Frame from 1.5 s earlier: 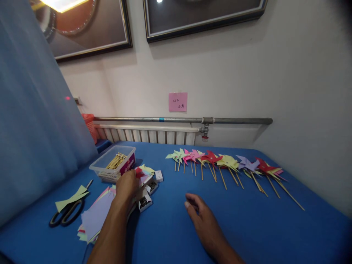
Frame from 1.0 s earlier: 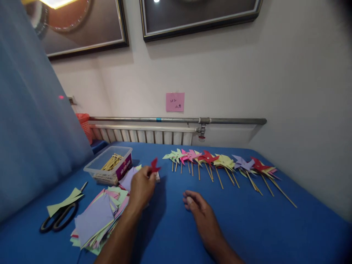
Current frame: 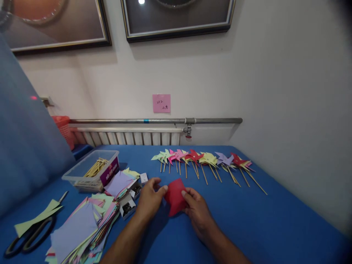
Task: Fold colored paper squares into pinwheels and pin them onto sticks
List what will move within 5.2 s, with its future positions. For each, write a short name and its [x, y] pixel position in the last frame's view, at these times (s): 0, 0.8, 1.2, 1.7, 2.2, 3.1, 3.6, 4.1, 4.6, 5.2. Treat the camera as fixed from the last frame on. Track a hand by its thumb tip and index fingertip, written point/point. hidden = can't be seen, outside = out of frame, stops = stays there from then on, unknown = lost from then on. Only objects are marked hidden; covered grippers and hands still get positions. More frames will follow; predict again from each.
left hand: [165, 185]/[162, 180] [170, 192]/[164, 191] [175, 196]/[168, 195] [175, 191]/[168, 194] [175, 189]/[168, 192] [173, 191]/[168, 192] [174, 189]/[170, 192] [172, 188]/[168, 192] [174, 190]/[169, 192] [174, 192]/[170, 191]
right hand: [179, 188]/[179, 193] [184, 185]/[180, 185] [178, 189]/[177, 189] [177, 190]/[175, 189] [180, 187]/[176, 193] [174, 194]/[173, 193] [178, 189]/[175, 193] unknown

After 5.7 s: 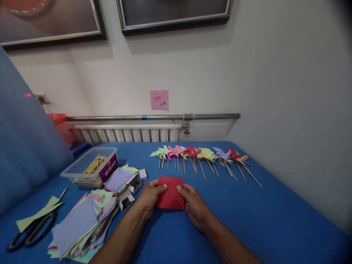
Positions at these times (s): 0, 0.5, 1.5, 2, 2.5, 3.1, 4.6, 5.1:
red paper square: [171, 193] [171, 193] [174, 192] [174, 192] [174, 192] [177, 193] [179, 192] [175, 190]
left hand: [172, 185]/[170, 184] [173, 184]/[169, 185] [172, 183]/[166, 187] [172, 183]/[165, 187] [170, 182]/[165, 185] [168, 185]/[169, 186] [170, 189]/[175, 192] [173, 188]/[168, 190]

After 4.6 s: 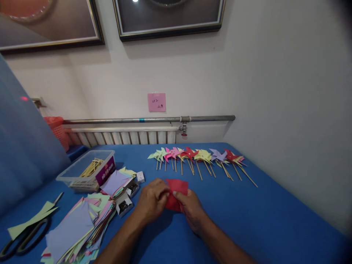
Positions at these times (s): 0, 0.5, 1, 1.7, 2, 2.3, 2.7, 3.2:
red paper square: [175, 194] [172, 192] [172, 193] [171, 193] [172, 193] [171, 193] [169, 197] [168, 191]
left hand: [167, 191]/[172, 194] [170, 190]/[165, 193] [170, 191]/[165, 192] [167, 183]/[163, 188] [171, 189]/[165, 192] [170, 191]/[164, 192] [170, 197]/[168, 194] [167, 189]/[163, 191]

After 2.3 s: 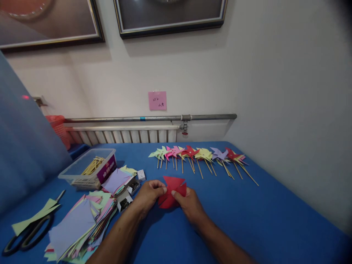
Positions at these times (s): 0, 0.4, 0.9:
right hand: [169, 189]/[168, 191] [166, 193]/[164, 192] [178, 179]/[169, 187]

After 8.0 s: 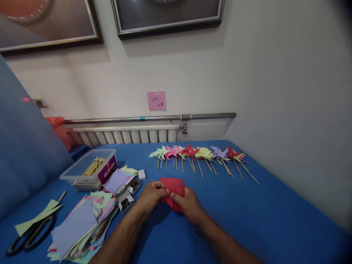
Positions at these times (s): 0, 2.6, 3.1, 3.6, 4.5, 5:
left hand: [172, 191]/[165, 193] [175, 189]/[170, 184] [173, 189]/[170, 185] [173, 183]/[167, 185] [167, 186]/[173, 189] [169, 187]/[175, 191]
right hand: [168, 194]/[168, 195] [172, 188]/[171, 186] stops

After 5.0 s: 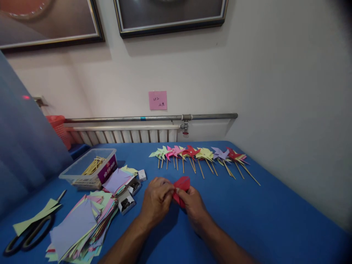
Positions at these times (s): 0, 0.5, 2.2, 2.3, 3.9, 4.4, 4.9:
red paper square: [180, 189] [180, 190] [176, 187] [176, 187] [175, 188] [173, 189] [169, 194]
left hand: [170, 188]/[176, 192] [170, 189]/[176, 192] [168, 180]/[166, 189] [170, 181]/[167, 191] [174, 186]/[168, 192] [171, 183]/[167, 184] [167, 195]/[167, 187]

